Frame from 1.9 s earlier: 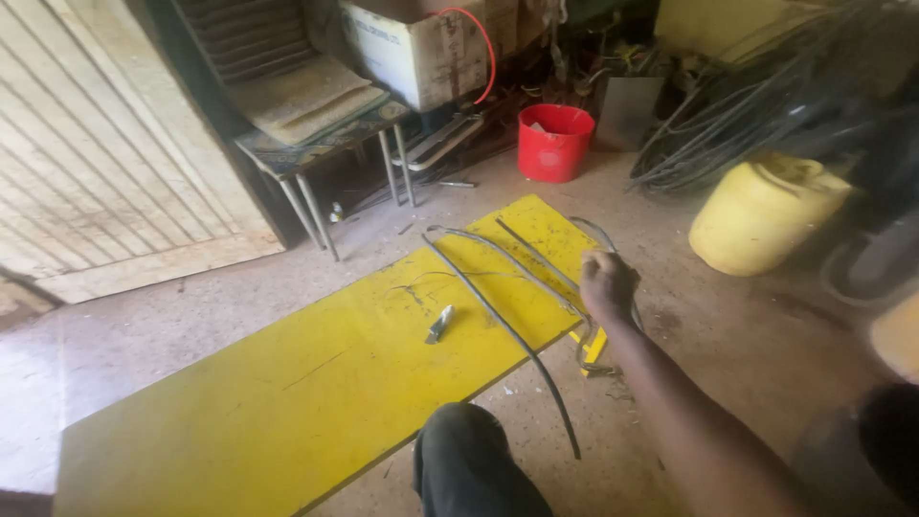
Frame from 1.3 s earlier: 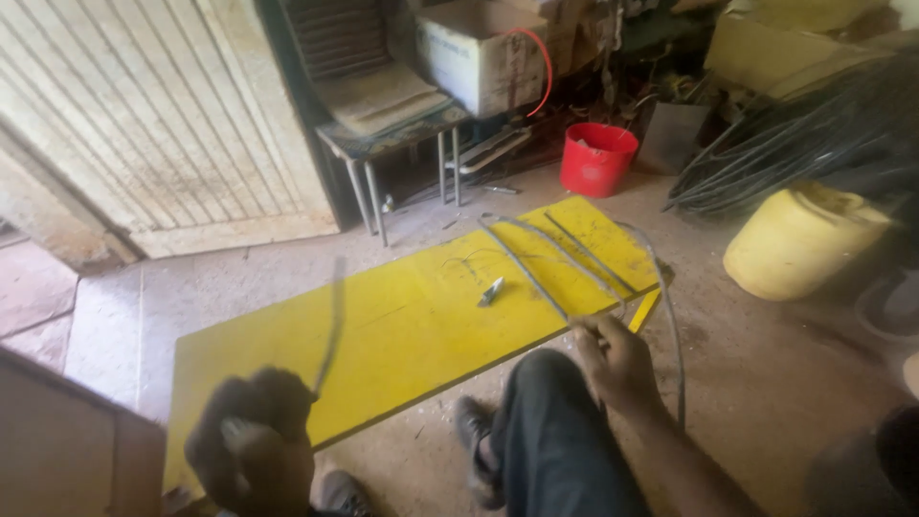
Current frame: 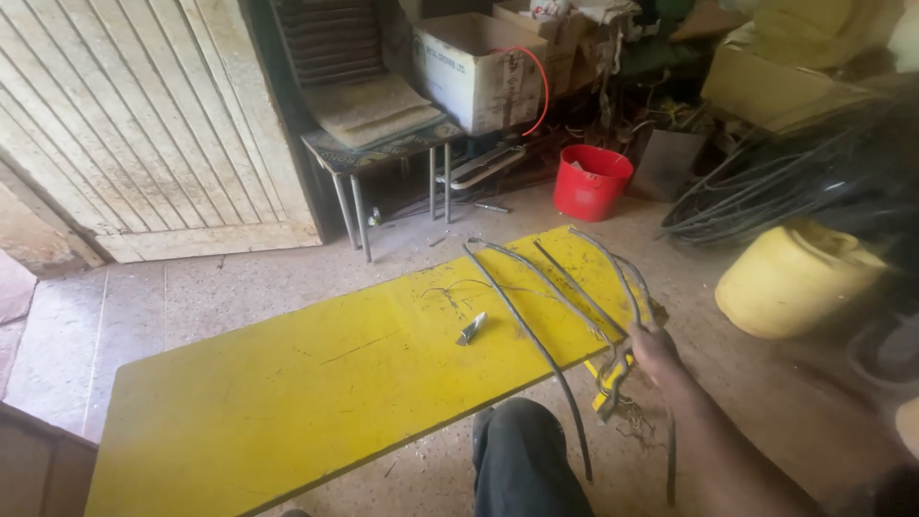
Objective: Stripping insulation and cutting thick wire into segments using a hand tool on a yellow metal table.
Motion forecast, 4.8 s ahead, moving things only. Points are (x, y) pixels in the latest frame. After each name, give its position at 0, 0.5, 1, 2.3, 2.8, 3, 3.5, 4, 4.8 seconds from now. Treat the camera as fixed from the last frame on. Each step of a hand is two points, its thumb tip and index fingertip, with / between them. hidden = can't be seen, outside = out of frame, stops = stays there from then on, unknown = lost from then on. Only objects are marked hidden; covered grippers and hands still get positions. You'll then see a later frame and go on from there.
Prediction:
small metal utility knife: (471, 329) (471, 329) (499, 307) (410, 467) (420, 349) (404, 332) (415, 335) stops
thick black cable length: (546, 353) (546, 353) (546, 353) (357, 428) (350, 416) (359, 410) (389, 415) (390, 427) (390, 429)
wavy grey cable with frayed end: (635, 323) (501, 233) stops
right hand: (624, 324)/(630, 330) (499, 326)/(481, 312) (498, 308)/(499, 330) (386, 480)/(398, 467) (419, 344)/(408, 360) (404, 323)/(395, 342) (413, 323)/(406, 328) (408, 319)/(405, 336) (415, 323)/(409, 340)

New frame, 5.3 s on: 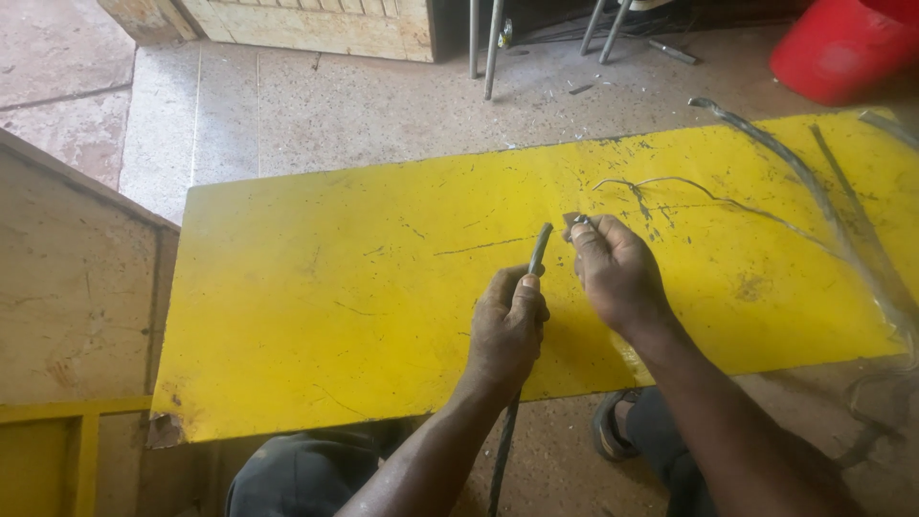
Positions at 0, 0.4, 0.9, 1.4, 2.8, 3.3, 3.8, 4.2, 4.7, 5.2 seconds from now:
small metal utility knife: (579, 230) (530, 268) (584, 251) (564, 246) hidden hidden hidden (616, 419) (608, 321) (608, 309)
thick black cable length: (515, 398) (514, 399) (514, 391) (516, 390) (432, 410) (409, 397) (502, 436) (543, 348) (509, 432) (534, 427)
left hand: (526, 276)/(542, 271) (523, 274)/(538, 276) (511, 275)/(539, 273) (526, 277)/(547, 282) (260, 206)/(258, 277) (248, 207)/(282, 249) (517, 303)/(542, 299) (549, 368)/(545, 364) (550, 338)/(566, 344) (584, 369)/(577, 376)
right hand: (584, 228)/(563, 245) (528, 264)/(513, 284) (573, 239)/(553, 260) (568, 232)/(549, 253) (559, 491)/(554, 470) unknown

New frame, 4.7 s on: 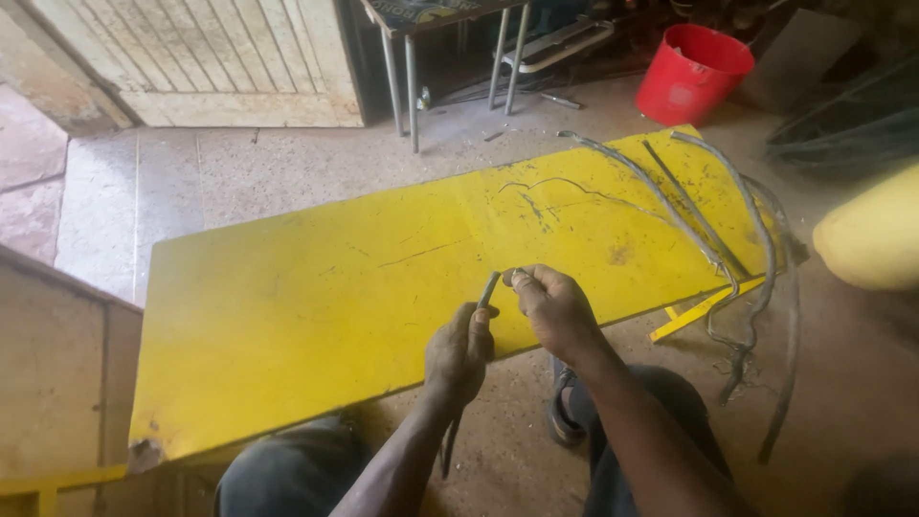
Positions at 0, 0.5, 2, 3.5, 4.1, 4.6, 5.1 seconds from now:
thick black cable length: (462, 395) (479, 380) (478, 381) (484, 384) stops
left hand: (482, 310)/(498, 318) (509, 325)/(506, 335) (513, 325)/(509, 328) (508, 315)/(507, 324) stops

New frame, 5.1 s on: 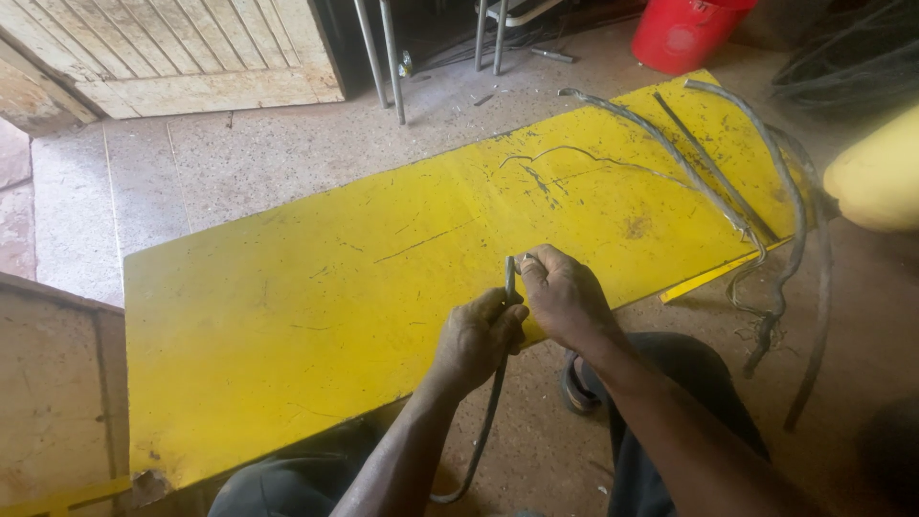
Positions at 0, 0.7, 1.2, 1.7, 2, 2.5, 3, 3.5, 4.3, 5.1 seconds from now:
thick black cable length: (498, 385) (498, 385) (498, 383) (499, 379) (498, 383) (497, 383) (495, 385) (494, 387) (505, 390) (541, 376)
left hand: (523, 308)/(524, 310) (525, 309)/(525, 313) (523, 312)/(526, 312) (527, 308)/(527, 308) (528, 308)/(529, 309) (527, 309)/(527, 310) (524, 309)/(526, 309) (527, 307)/(527, 306) (518, 316)/(510, 302) (544, 360)/(559, 380)
right hand: (528, 259)/(523, 271) (527, 271)/(519, 282) (531, 265)/(515, 272) (533, 257)/(518, 267) (533, 259)/(524, 269) (532, 265)/(522, 279) (529, 270)/(520, 282) (527, 271)/(523, 281) (509, 263)/(520, 271) (509, 253)/(535, 245)

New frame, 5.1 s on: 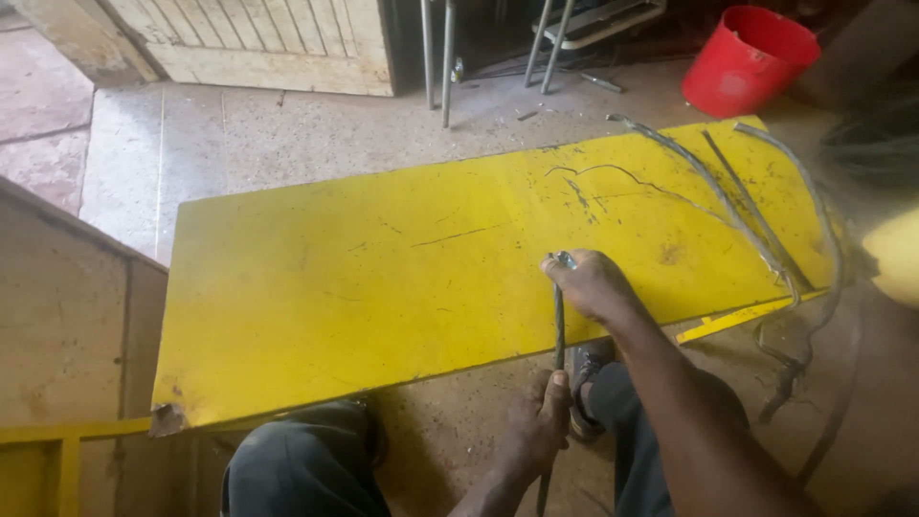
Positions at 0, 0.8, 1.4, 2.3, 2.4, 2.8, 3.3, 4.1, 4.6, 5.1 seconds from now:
small metal utility knife: (564, 261) (552, 263) (544, 264) (541, 266) (539, 266) (540, 265) (540, 272) (549, 280) (545, 282) (545, 288)
thick black cable length: (557, 385) (535, 394) (544, 393) stops
left hand: (563, 369)/(573, 392) (533, 348)/(562, 392) (537, 350)/(569, 378) (538, 351)/(568, 394) (539, 349)/(569, 390) (536, 351)/(565, 397) (536, 353)/(565, 383) (538, 351)/(569, 386) (539, 354)/(554, 363) (535, 353)/(555, 369)
right hand: (544, 259)/(568, 257) (547, 250)/(555, 267) (545, 255)/(551, 276) (542, 253)/(544, 282) (541, 252)/(547, 281) (539, 254)/(545, 286) (539, 260)/(541, 286) (554, 272)/(553, 291) (543, 268)/(547, 297) (542, 283)/(548, 284)

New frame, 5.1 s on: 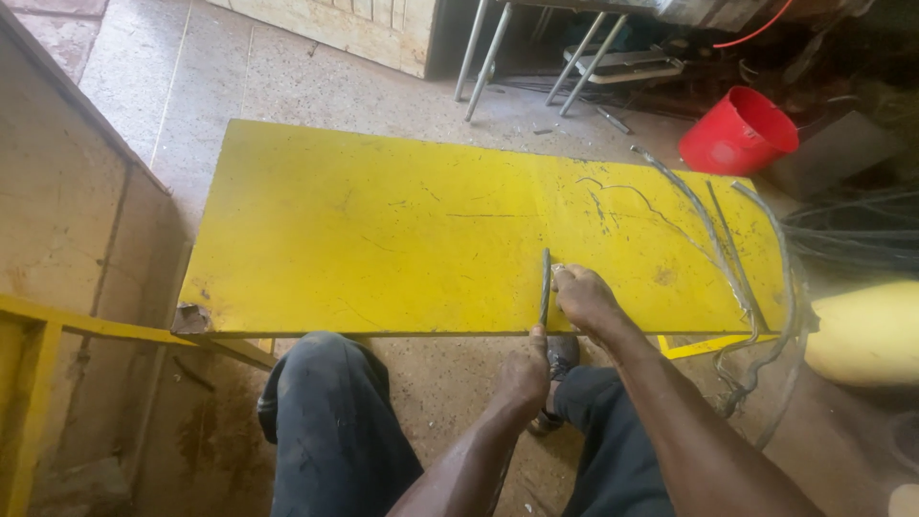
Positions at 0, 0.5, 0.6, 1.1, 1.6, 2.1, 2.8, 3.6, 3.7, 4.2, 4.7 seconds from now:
small metal utility knife: (556, 276) (554, 281) (553, 284) (554, 285) (549, 285) (547, 296) (546, 299) (542, 321) (542, 320) (544, 324) (574, 345)
thick black cable length: (536, 369) (533, 377) (533, 378) (533, 377) (532, 379) (531, 384) (528, 383) (525, 385) (526, 385) (522, 386) (531, 386)
left hand: (539, 328)/(549, 349) (545, 320)/(562, 374) (553, 318)/(560, 373) (535, 327)/(556, 384) (530, 327)/(551, 379) (527, 327)/(545, 377) (528, 327)/(557, 381) (546, 353)/(557, 375) (529, 332)/(556, 375) (528, 326)/(555, 354) (542, 340)/(524, 395)
right hand: (558, 269)/(556, 274) (554, 278)/(550, 291) (552, 283)/(550, 292) (554, 276)/(555, 279) (552, 281)/(549, 284) (547, 292)/(540, 311) (545, 296)/(539, 320) (537, 319)/(536, 342) (534, 322)/(536, 341) (548, 320)/(534, 335) (569, 350)/(565, 364)

